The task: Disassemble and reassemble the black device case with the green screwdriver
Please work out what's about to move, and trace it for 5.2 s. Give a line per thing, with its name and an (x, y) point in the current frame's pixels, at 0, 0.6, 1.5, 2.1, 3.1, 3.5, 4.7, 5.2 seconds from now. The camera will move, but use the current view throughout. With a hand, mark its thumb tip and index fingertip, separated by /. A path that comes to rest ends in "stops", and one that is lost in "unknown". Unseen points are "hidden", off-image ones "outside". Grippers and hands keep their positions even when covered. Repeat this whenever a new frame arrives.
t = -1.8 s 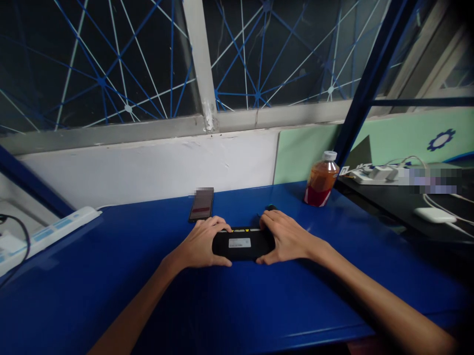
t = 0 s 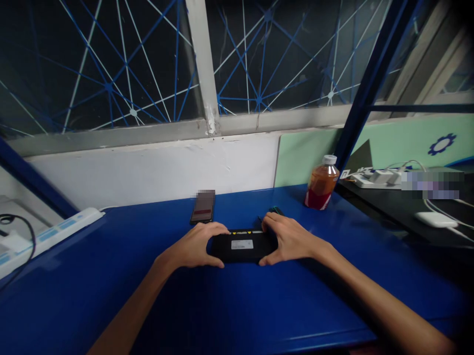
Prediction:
left hand: (224, 268)/(231, 235) (222, 270)/(232, 234) (221, 265)/(230, 235) (221, 264)/(228, 235) (221, 272)/(225, 241) (225, 272)/(230, 242) (236, 277)/(239, 240) (230, 282)/(239, 240)
right hand: (264, 266)/(267, 234) (265, 266)/(267, 233) (264, 266)/(264, 232) (264, 265)/(263, 233) (267, 265)/(263, 236) (255, 271)/(251, 236) (250, 275)/(251, 241) (250, 276)/(250, 241)

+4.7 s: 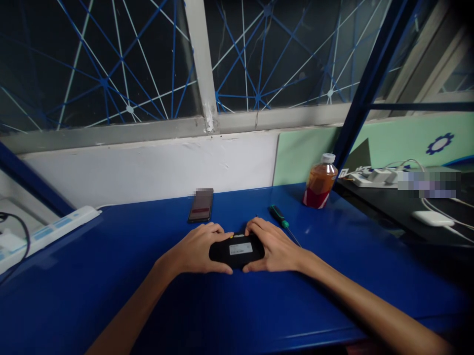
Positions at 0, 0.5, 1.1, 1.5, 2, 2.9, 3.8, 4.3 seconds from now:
left hand: (233, 277)/(237, 239) (227, 282)/(236, 239) (224, 280)/(235, 237) (224, 281)/(234, 237) (224, 278)/(234, 237) (225, 277)/(234, 237) (224, 273)/(232, 238) (227, 274)/(235, 234)
right hand: (247, 274)/(248, 240) (247, 275)/(248, 240) (247, 276)/(249, 239) (247, 274)/(249, 238) (248, 273)/(248, 238) (248, 273)/(245, 232) (259, 270)/(255, 232) (257, 269)/(254, 232)

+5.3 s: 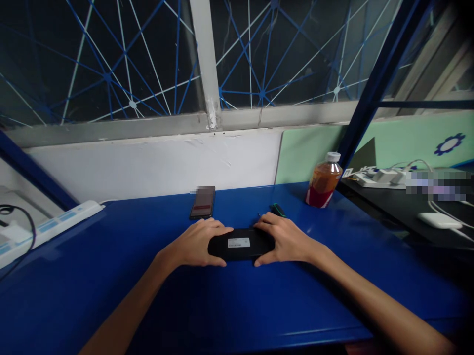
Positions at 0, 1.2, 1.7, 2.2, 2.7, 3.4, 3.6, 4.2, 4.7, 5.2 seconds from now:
green and black screwdriver: (280, 212) (286, 195) (280, 195) (281, 195) (268, 203) (267, 205) (267, 206) (274, 203) (287, 192) (292, 189)
left hand: (226, 268)/(235, 232) (244, 264)/(245, 234) (243, 263)/(244, 233) (246, 273)/(247, 231) (240, 240)/(240, 234) (238, 237)/(242, 240) (239, 236)/(242, 240) (247, 251)/(248, 229) (246, 261)/(249, 230) (247, 257)/(248, 226)
right hand: (259, 268)/(253, 228) (284, 193)/(290, 186) (277, 198)/(285, 192) (280, 196)/(289, 190) (271, 203)/(277, 200) (269, 206)/(276, 202) (268, 207)/(276, 202) (274, 202)/(280, 199) (289, 190)/(297, 176) (294, 187)/(303, 172)

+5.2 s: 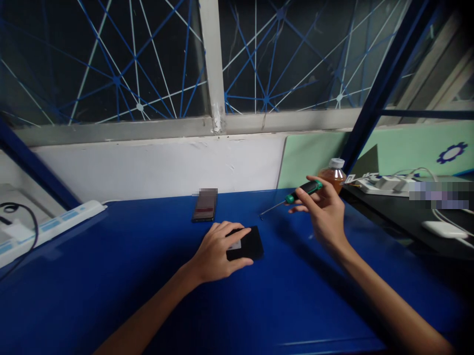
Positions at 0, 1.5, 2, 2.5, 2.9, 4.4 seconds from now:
left hand: (251, 261)/(252, 230) (248, 256)/(246, 220) (249, 255)/(247, 221) (249, 255)/(247, 221) (248, 257)/(248, 222) (249, 258)/(250, 225)
right hand: (299, 191)/(308, 177) (301, 195)/(302, 184) (300, 194)/(301, 183) (299, 194)/(301, 184) (302, 194)/(302, 185) (306, 195)/(306, 187)

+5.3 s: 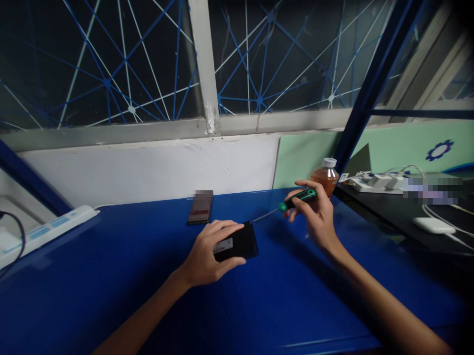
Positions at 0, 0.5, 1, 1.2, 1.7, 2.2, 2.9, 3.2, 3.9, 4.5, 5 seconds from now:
green and black screwdriver: (293, 202) (292, 203) (294, 202) (294, 201) (293, 200) (292, 201) (292, 202) (287, 203) (282, 206) (284, 205) (276, 213)
left hand: (243, 259)/(244, 227) (244, 261)/(245, 228) (244, 261)/(244, 228) (244, 261)/(244, 227) (245, 261)/(246, 230) (243, 260)/(244, 229) (242, 260)/(241, 237) (239, 258)/(238, 234) (236, 262)/(240, 239) (240, 246)/(240, 231) (238, 239)/(239, 238)
right hand: (294, 198)/(299, 185) (295, 196)/(300, 188) (291, 199)/(302, 183) (292, 198)/(298, 183) (291, 200)/(300, 181) (286, 201)/(300, 182) (284, 202)/(297, 186) (279, 205)/(292, 188) (276, 206)/(283, 195) (277, 203)/(286, 195) (271, 208)/(280, 200)

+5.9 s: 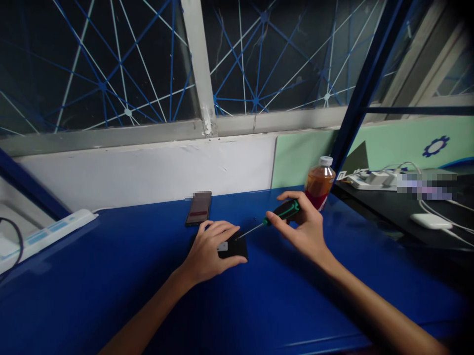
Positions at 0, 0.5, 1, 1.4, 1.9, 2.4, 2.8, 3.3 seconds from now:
black device case with white label: (222, 248) (220, 252) (220, 245) (217, 233) stops
green and black screwdriver: (278, 215) (279, 215) (289, 208) (289, 209) (286, 209) stops
left hand: (245, 261)/(242, 230) (243, 263)/(245, 233) (241, 256)/(241, 228) (232, 241)/(229, 217) stops
right hand: (270, 215)/(279, 202) (270, 217)/(279, 203) (280, 208)/(291, 196) (280, 207)/(292, 196) (277, 211)/(290, 196) (282, 206)/(289, 195) stops

